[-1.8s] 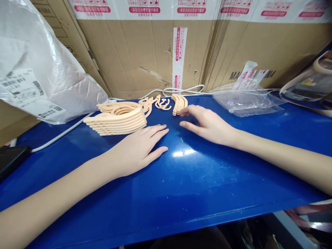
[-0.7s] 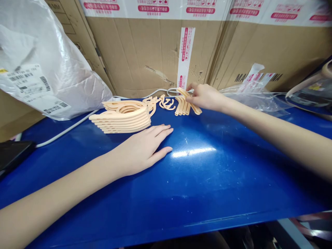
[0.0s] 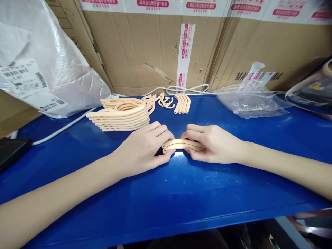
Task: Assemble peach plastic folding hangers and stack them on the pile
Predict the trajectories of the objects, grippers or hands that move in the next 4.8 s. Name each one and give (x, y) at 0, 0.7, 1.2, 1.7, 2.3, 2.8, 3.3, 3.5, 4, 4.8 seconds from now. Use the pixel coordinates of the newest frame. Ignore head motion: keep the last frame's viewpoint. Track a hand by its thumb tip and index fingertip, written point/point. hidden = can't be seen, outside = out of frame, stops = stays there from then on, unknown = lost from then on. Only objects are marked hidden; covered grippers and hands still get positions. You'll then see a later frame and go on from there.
peach curved hanger arm: (186, 146) (188, 149) (191, 150) (190, 150) (189, 150) (190, 151) (192, 150) (193, 150) (191, 149) (187, 149)
peach hanger hook: (165, 104) (165, 104) (165, 104) (165, 104) (162, 106) (164, 130) stops
left hand: (174, 149)/(172, 146) (172, 154)/(161, 154) (172, 152)/(160, 155) (172, 152)/(158, 154) (171, 153)/(158, 154) (171, 154)/(157, 154) (173, 153)/(160, 154) (173, 152)/(160, 153) (172, 151)/(160, 152) (168, 151)/(157, 152)
right hand: (188, 151)/(183, 145) (186, 154)/(184, 147) (183, 135)/(183, 130) (171, 106)/(171, 105) (167, 110)/(167, 111) (172, 136)/(173, 137) (173, 138)/(179, 140) (174, 139)/(180, 140) (164, 101)/(157, 96) (148, 102)/(147, 104)

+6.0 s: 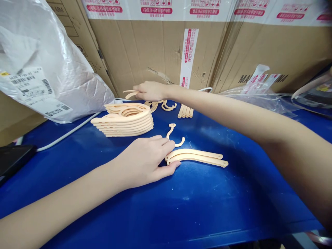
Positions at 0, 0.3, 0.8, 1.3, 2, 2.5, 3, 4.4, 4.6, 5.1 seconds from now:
peach wavy hanger connector piece: (134, 93) (139, 99) (154, 96) (193, 118) (201, 132) (203, 133) (202, 128) (201, 128) (195, 129) (195, 129)
left hand: (177, 160)/(164, 161) (176, 160)/(164, 161) (177, 161)/(164, 161) (176, 163)/(163, 163) (182, 162)/(168, 162) stops
right hand: (135, 94)/(136, 98) (137, 102)/(140, 106) (154, 99)/(154, 104) (193, 122)/(194, 123) (203, 137)/(201, 130) (210, 138)/(206, 128) (211, 130)/(202, 125) (210, 127)/(199, 119) (218, 124)/(202, 117) (215, 121)/(204, 115)

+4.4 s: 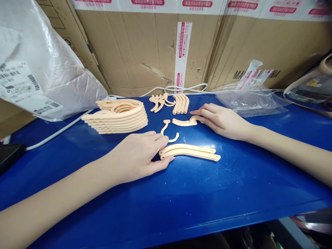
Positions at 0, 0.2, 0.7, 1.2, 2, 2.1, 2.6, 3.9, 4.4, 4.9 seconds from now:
peach curved hanger arm: (190, 153) (190, 153) (189, 152) (188, 152) (186, 153) (186, 153) (189, 153) (192, 153) (193, 153) (199, 168)
peach hanger hook: (163, 133) (163, 133) (163, 133) (163, 133) (166, 120) (169, 109) (184, 114) (181, 117) stops
left hand: (173, 157)/(159, 156) (172, 157)/(158, 156) (171, 156)/(156, 157) (168, 155)/(155, 157) (166, 157)/(154, 158) (166, 156)/(154, 158) (169, 156)/(158, 153) (169, 157)/(164, 158) (171, 158)/(166, 157) (172, 151)/(170, 153)
right hand: (201, 121)/(191, 114) (209, 118)/(193, 112) (205, 115)/(195, 109) (191, 121)/(186, 119) (164, 115)/(169, 122) (171, 113)/(174, 118) (178, 123)/(183, 126) (177, 126)/(181, 132) stops

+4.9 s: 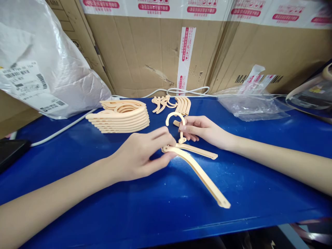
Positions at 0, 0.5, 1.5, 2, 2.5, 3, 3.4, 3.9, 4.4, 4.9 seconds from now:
peach curved hanger arm: (199, 170) (148, 149) (149, 146) (152, 142) (153, 141) (155, 140) (155, 139) (153, 140) stops
peach hanger hook: (183, 121) (184, 121) (186, 121) (188, 119) (189, 116) (188, 117) (187, 118) stops
left hand: (172, 152)/(171, 154) (156, 112)/(161, 127) (172, 147)/(166, 148) (169, 142)/(173, 134) (168, 140)/(174, 131) (169, 142)/(177, 134) (168, 144)/(177, 136) (167, 146)/(178, 137) (165, 146)/(177, 139) (164, 145)/(177, 139)
right hand: (179, 129)/(183, 135) (180, 128)/(184, 134) (180, 131)/(182, 127) (182, 129)/(182, 118) (182, 125)/(186, 116) (183, 126)/(185, 116) (183, 126)/(185, 119) (180, 128)/(183, 119) (181, 130)/(185, 119) (180, 129)/(186, 119)

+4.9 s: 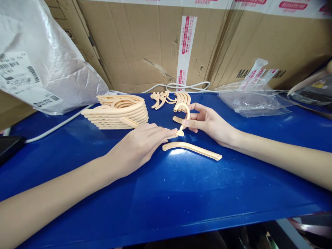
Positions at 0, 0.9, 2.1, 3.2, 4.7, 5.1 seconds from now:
peach curved hanger arm: (149, 133) (149, 134) (149, 134) (148, 135) (136, 140) (145, 156)
peach hanger hook: (187, 113) (188, 114) (189, 115) (190, 115) (194, 122) (172, 119)
left hand: (163, 141)/(177, 134) (162, 140)/(177, 134) (164, 141)/(176, 135) (163, 141)/(175, 134) (174, 140)/(169, 148) (171, 136)/(170, 146)
right hand: (180, 124)/(186, 113) (180, 123)/(190, 112) (182, 124)/(187, 116) (180, 124)/(188, 117) (179, 138)/(193, 132) (173, 151)/(180, 141)

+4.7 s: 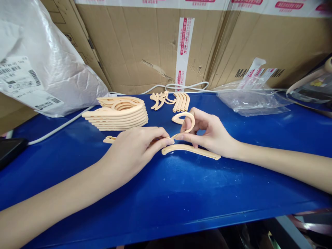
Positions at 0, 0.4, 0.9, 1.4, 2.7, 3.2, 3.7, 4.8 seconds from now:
peach curved hanger arm: (136, 140) (145, 156) (144, 156) (145, 156) (140, 154) (138, 154) stops
peach hanger hook: (191, 122) (171, 119) (172, 121) (172, 120) (168, 116) stops
left hand: (172, 140)/(169, 147) (170, 136)/(169, 145) (170, 137)/(169, 143) (172, 139)/(171, 144) (169, 129)/(164, 139) (168, 130)/(165, 137) (169, 133)/(169, 137) (169, 132)/(171, 136)
right hand: (178, 138)/(191, 132) (172, 150)/(178, 140) (178, 151)/(182, 149) (187, 142)/(183, 147) (176, 146)/(180, 143) (177, 143)/(178, 140) (177, 146)/(179, 142) (179, 144)/(176, 139)

